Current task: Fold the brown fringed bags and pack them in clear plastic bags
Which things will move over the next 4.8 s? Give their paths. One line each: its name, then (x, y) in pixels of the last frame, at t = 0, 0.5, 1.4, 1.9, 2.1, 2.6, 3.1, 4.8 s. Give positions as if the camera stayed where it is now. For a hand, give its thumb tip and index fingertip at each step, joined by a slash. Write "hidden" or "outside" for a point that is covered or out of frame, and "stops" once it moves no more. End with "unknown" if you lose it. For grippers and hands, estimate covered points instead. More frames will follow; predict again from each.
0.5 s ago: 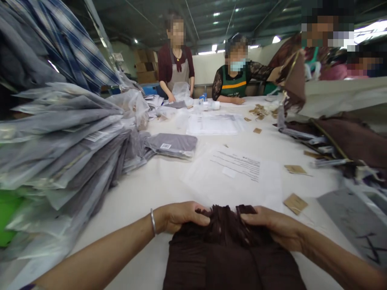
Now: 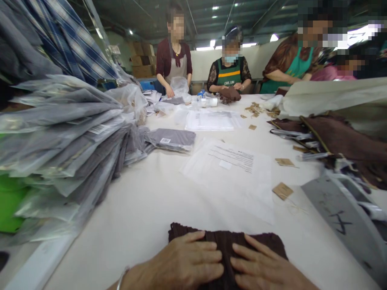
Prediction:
brown fringed bag: (227, 266) (222, 289) outside outside outside outside (237, 281) (233, 271)
left hand: (211, 280)/(234, 276) (171, 243)/(190, 228) (199, 252)/(214, 251) outside (183, 261)/(208, 243) outside outside unknown
right hand: outside/(234, 280) outside/(248, 247) outside/(245, 275) outside outside/(215, 261) outside outside unknown

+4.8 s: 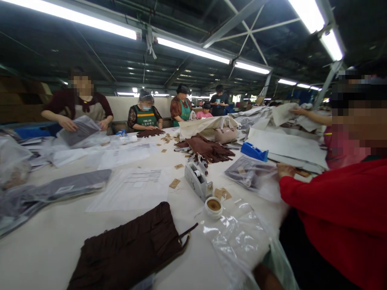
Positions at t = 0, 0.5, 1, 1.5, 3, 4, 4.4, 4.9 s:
brown fringed bag: (130, 250) (130, 250) (130, 250) (130, 250) (131, 258) (131, 258) (134, 254) (134, 251)
small translucent plastic packet: hidden (232, 275) (170, 274) (170, 269) (129, 254) (138, 253) (138, 254) (132, 250)

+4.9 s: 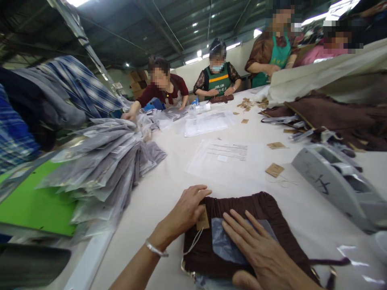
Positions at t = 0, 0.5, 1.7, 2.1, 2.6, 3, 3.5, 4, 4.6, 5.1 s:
brown fringed bag: (241, 238) (230, 230) (231, 235) (224, 211) (226, 191) stops
small translucent plastic packet: (242, 239) (233, 234) (244, 236) (249, 227) hidden hidden hidden hidden hidden hidden
clear plastic bag with printed text: (224, 159) (224, 159) (224, 159) (224, 159) (221, 156) (228, 158) (233, 159) (233, 158) (232, 161) (237, 161)
left hand: (200, 206)/(212, 193) (232, 246)/(229, 213) (245, 277)/(240, 223) (233, 231)/(243, 220) (215, 192)/(218, 191) (223, 165)/(223, 173) (229, 164)/(228, 174) (231, 167)/(228, 175) (228, 173)/(229, 181) (230, 181)/(227, 178)
right hand: (234, 272)/(223, 225) (236, 241)/(227, 209) (343, 259)/(334, 249) (230, 178)/(230, 174) (225, 171)/(223, 175) (225, 170)/(230, 168) (227, 174)/(233, 172) (229, 176)/(237, 172) (233, 176)/(237, 176) (236, 162)/(242, 162)

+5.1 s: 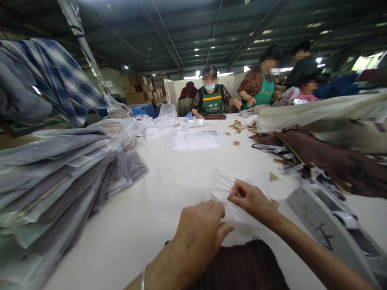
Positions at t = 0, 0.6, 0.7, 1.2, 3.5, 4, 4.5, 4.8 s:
brown fringed bag: (236, 271) (236, 271) (236, 271) (236, 271) hidden hidden outside outside
clear plastic bag with printed text: (233, 197) (221, 197) (218, 198) (219, 194) hidden hidden outside outside
left hand: (224, 226)/(219, 220) (178, 204)/(183, 206) (171, 202)/(177, 204) (170, 185)/(167, 189) unknown
right hand: (230, 196)/(237, 198) (260, 211)/(254, 210) (263, 211)/(257, 208) (259, 197)/(263, 194) unknown

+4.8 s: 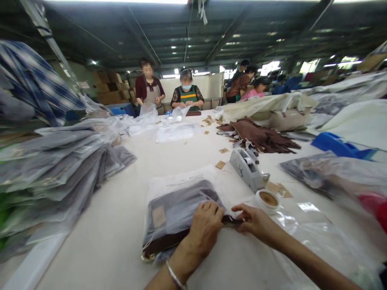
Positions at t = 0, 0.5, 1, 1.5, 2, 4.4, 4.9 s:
brown fringed bag: (181, 216) (185, 214) (182, 218) (185, 213) (182, 215) hidden (196, 214)
clear plastic bag with printed text: (184, 205) (185, 204) (182, 206) (185, 203) (182, 206) hidden (195, 215)
left hand: (221, 220)/(225, 214) (216, 201)/(218, 204) (217, 199)/(219, 202) (223, 231)/(221, 225) (221, 199)/(221, 200) unknown
right hand: (241, 226)/(232, 214) (240, 203)/(236, 204) (217, 219)/(209, 216) (236, 217)/(235, 207) (229, 210)/(233, 210) unknown

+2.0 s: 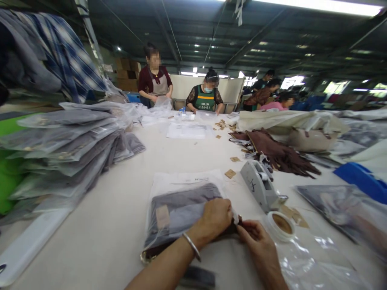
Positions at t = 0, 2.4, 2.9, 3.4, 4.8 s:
brown fringed bag: (184, 217) hidden (199, 219) (195, 217) (187, 217)
clear plastic bag with printed text: (186, 208) hidden (199, 221) (199, 222) (186, 223)

